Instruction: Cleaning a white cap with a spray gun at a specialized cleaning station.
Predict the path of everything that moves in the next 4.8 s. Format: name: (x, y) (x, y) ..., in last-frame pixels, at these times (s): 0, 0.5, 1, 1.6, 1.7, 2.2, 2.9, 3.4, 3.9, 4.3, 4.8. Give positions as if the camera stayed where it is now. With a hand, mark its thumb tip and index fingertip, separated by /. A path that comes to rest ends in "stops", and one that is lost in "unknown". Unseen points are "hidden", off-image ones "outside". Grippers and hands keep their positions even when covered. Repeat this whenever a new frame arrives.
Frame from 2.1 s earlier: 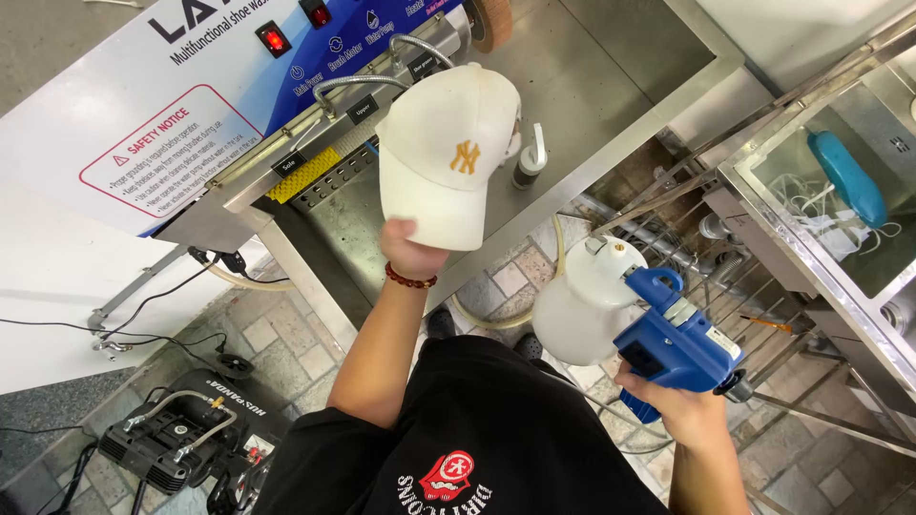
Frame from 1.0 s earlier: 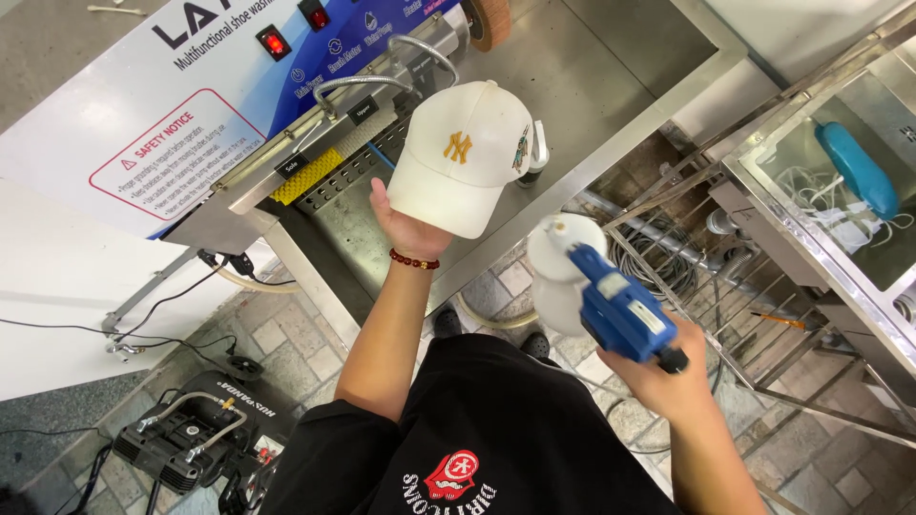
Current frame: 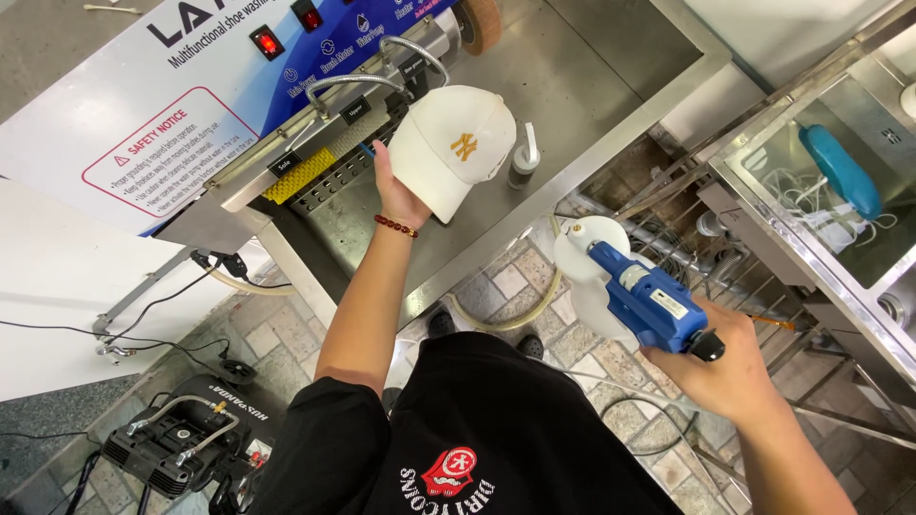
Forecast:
white baseball cap: (452, 147) (456, 149) (473, 137) (482, 130) (484, 130) (476, 146) (451, 129) (454, 125) (457, 127) stops
blue spray gun with white tank: (630, 293) (613, 283) (575, 283) (592, 299) (591, 305) (593, 319) (584, 331) (588, 324) stops
left hand: (372, 141)/(430, 118) (390, 138)/(438, 120) (420, 135)/(452, 122) (421, 132)/(454, 115) (417, 129)/(455, 112) (402, 122)/(452, 108) (406, 149)/(424, 121) (417, 160)/(433, 131) (419, 167)/(435, 135) (420, 169)/(436, 139) (421, 174)/(436, 145)
right hand: (647, 350)/(652, 315) (633, 338)/(638, 297) (586, 335)/(597, 302) (592, 351)/(605, 319) (592, 355)/(607, 328) (588, 366)/(600, 335) (585, 376)/(598, 335) (589, 372)/(601, 332) (590, 373)/(603, 327) (586, 364)/(597, 330) (585, 368)/(597, 325)

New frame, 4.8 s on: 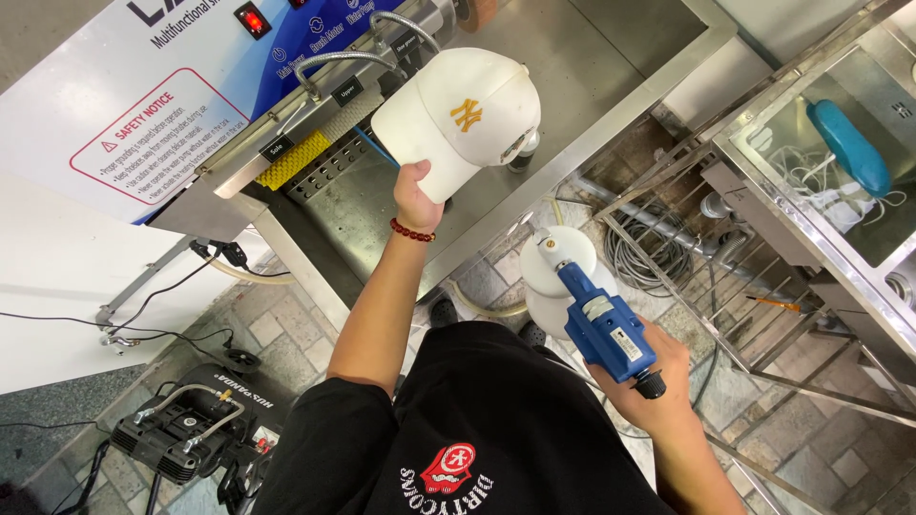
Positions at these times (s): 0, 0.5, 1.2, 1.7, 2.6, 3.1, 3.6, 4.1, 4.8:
white baseball cap: (459, 119) (460, 120) (459, 122) (410, 133) (317, 114) (335, 111) (392, 144) (398, 128) (407, 155)
blue spray gun with white tank: (594, 315) (595, 317) (607, 309) (612, 313) (515, 266) (557, 290) (575, 293) (604, 300) (624, 324)
left hand: (420, 162)/(436, 132) (420, 165)/(436, 131) (424, 183)/(433, 137) (409, 240)/(396, 182) (343, 241)/(292, 149) (385, 217)/(338, 122) (470, 257)/(437, 212) (469, 233)/(434, 182) (492, 280)/(467, 250)
right hand: (591, 363)/(604, 320) (595, 365)/(608, 322) (597, 355)/(609, 325) (600, 356)/(606, 340) (509, 307)/(511, 290) (550, 336)/(553, 320) unknown

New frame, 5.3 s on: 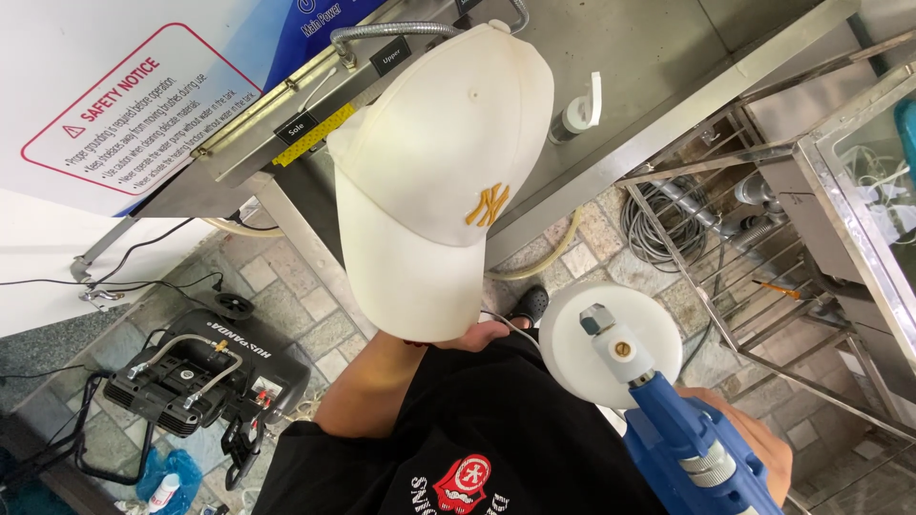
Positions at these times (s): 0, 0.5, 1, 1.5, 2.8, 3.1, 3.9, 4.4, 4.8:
white baseball cap: (437, 176) (433, 173) (434, 176) (438, 180) (441, 173) (446, 175) (442, 199) (397, 200) (402, 201)
blue spray gun with white tank: (670, 418) (672, 419) (671, 419) (668, 420) (642, 406) (645, 407) (663, 378) (690, 364) (646, 409)
left hand: (504, 317)/(479, 283) (486, 330)/(465, 276) (478, 336)/(446, 264) (482, 339)/(455, 268) (470, 330)/(453, 272) (442, 322)/(447, 254) (420, 210)/(434, 188) (370, 215)/(394, 178) (406, 230)/(408, 194)
right hand: (663, 430)/(680, 400) (661, 432)/(680, 400) (660, 432)/(680, 401) (650, 432)/(669, 400) (632, 421)/(642, 391) (629, 430)/(642, 400) (643, 424)/(658, 396) (656, 406)/(678, 391) (632, 450)/(646, 417)

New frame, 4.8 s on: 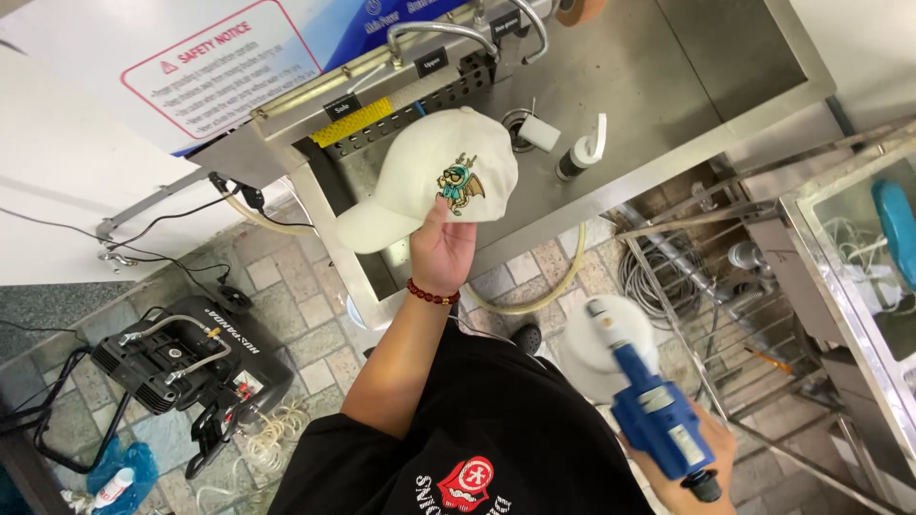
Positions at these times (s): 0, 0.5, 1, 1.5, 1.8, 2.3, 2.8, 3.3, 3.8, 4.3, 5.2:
white baseball cap: (437, 175) (441, 166) (440, 170) (440, 190) (420, 159) (416, 150) (422, 149) (425, 149) stops
blue spray gun with white tank: (641, 393) (651, 412) (659, 409) (679, 417) (675, 406) (663, 413) (644, 414) (642, 414) (644, 413) (645, 410) (648, 404)
left hand: (436, 200)/(442, 171) (475, 217)/(465, 177) (465, 213)/(451, 179) (479, 246)/(467, 218) (449, 198)/(430, 159) (452, 185)/(441, 147) (458, 188)/(445, 151) (461, 190)/(451, 156) (463, 194)/(452, 158) stops
right hand: (625, 435)/(641, 401) (626, 437)/(649, 406) (633, 436)/(662, 398) (647, 440)/(676, 399) (646, 437)/(676, 397) (644, 432)/(675, 398) (643, 434)/(655, 406) (647, 432)/(657, 406) (644, 432)/(655, 405) stops

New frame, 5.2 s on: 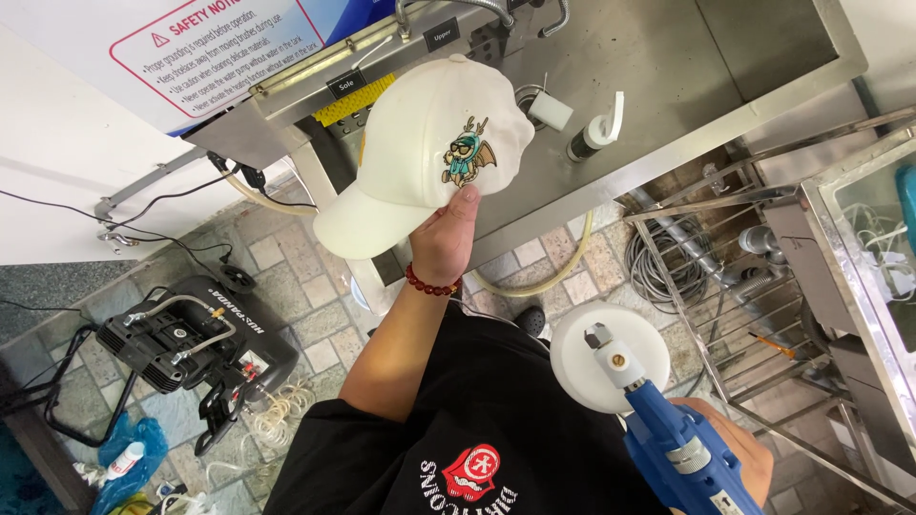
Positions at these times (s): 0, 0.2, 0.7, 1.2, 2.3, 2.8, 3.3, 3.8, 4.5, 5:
white baseball cap: (429, 150) (437, 149) (434, 151) (435, 154) (439, 150) (433, 154) (431, 177) (437, 184) (429, 184) (427, 207)
blue spray gun with white tank: (655, 412) (661, 408) (656, 404) (656, 402) (662, 402) (671, 399) (676, 399) (679, 400) stops
left hand: (468, 194)/(460, 158) (466, 193)/(461, 159) (465, 191)/(454, 152) (465, 192)/(455, 151) (461, 192)/(446, 151) (473, 204)/(453, 161) (492, 228)/(472, 188) (494, 240)/(462, 186) (473, 218)/(441, 181) (512, 265)/(504, 229)
right hand: (646, 443)/(660, 408) (647, 439)/(664, 407) (649, 432)/(664, 403) (642, 425)/(660, 400) (647, 430)/(667, 403) (641, 433)/(672, 398) (640, 434)/(678, 400) (644, 437)/(689, 398) (643, 438)/(681, 405) (646, 441)/(681, 408)

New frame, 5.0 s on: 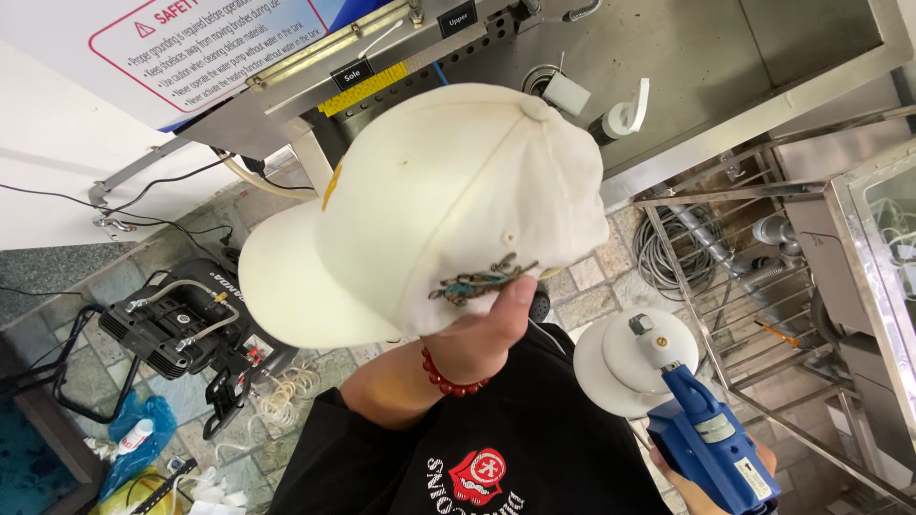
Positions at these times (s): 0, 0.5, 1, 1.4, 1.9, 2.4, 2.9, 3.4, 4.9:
white baseball cap: (437, 216) (436, 216) (439, 219) (463, 196) (483, 183) (458, 169) (458, 171) (473, 151) (473, 140)
blue spray gun with white tank: (686, 408) (681, 407) (679, 409) (677, 409) (666, 407) (664, 399) (660, 389) (628, 391) (638, 388)
left hand: (527, 281)/(521, 243) (527, 282)/(533, 251) (544, 288)/(550, 272) (427, 242)/(464, 183) (410, 195)/(470, 138) (427, 184)/(459, 145) (437, 205)/(439, 158) (462, 155)/(465, 143) (474, 153)/(469, 129)
right hand: (649, 441)/(686, 410) (648, 446)/(685, 410) (644, 444)/(684, 411) (642, 449)/(679, 414) (634, 445)/(667, 417) (637, 445)/(663, 415) (635, 442)/(654, 414) (620, 442)/(642, 402) (626, 436)/(644, 402)

